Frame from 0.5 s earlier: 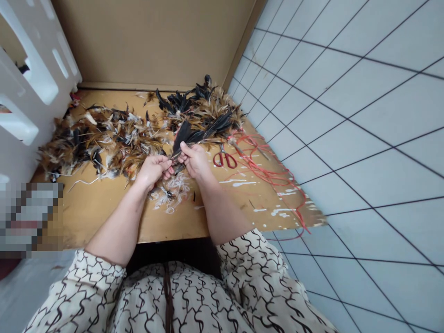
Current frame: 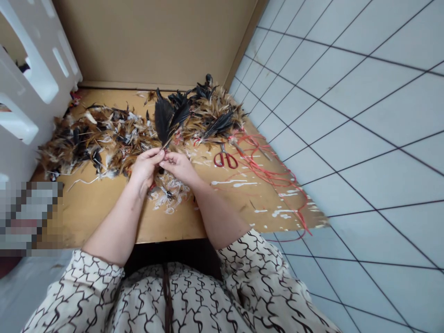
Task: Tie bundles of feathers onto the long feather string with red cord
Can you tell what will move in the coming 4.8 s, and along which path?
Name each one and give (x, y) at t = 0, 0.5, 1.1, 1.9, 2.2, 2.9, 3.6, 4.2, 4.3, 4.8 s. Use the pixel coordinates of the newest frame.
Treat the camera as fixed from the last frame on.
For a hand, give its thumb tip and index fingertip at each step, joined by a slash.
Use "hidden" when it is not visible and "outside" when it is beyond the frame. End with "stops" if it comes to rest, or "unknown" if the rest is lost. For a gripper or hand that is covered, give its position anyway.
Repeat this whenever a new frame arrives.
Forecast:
black feather bundle: (169, 118) (212, 115) (217, 123) (214, 125) stops
small brown and black feather bunch: hidden (180, 167) (180, 167) (167, 157) (166, 154) (164, 154) (173, 149) (176, 148) stops
left hand: (169, 150)/(163, 150) (167, 150)/(166, 154) (156, 149)/(157, 151) (157, 151)/(156, 151) (158, 156)/(157, 153) (163, 164)/(162, 163) (165, 168)/(164, 167) (168, 167)/(169, 167) stops
right hand: (156, 163)/(160, 164) (191, 142)/(195, 150) (196, 145)/(193, 141) (176, 158)/(174, 159) (170, 152)/(175, 152) (161, 158)/(169, 159) (161, 154)/(169, 157) (164, 152)/(171, 154) stops

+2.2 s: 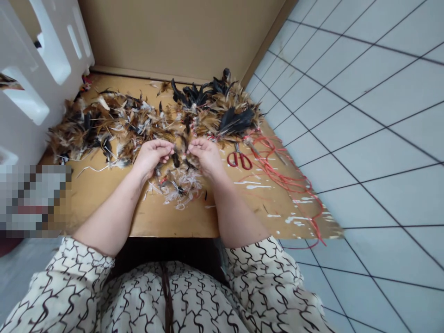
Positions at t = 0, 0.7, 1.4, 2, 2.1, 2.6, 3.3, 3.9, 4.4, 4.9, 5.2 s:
small brown and black feather bunch: (182, 148) (180, 147) (191, 143) (195, 142) (195, 142) (197, 143) (204, 137) (184, 143) (169, 139) stops
left hand: (173, 149)/(173, 146) (177, 158)/(177, 157) (179, 163)/(179, 161) (183, 162)/(185, 162) (183, 162)/(184, 163) (180, 162)/(183, 165) (182, 163)/(178, 169) (182, 161)/(171, 163) (167, 152)/(166, 153) stops
right hand: (185, 146)/(190, 147) (176, 151)/(184, 153) (177, 147)/(185, 151) (181, 146)/(186, 149) (180, 146)/(187, 149) (181, 145)/(189, 148) (187, 140)/(195, 146) (178, 145)/(184, 149) (195, 145)/(194, 145) (178, 157)/(177, 159) (182, 151)/(185, 152)

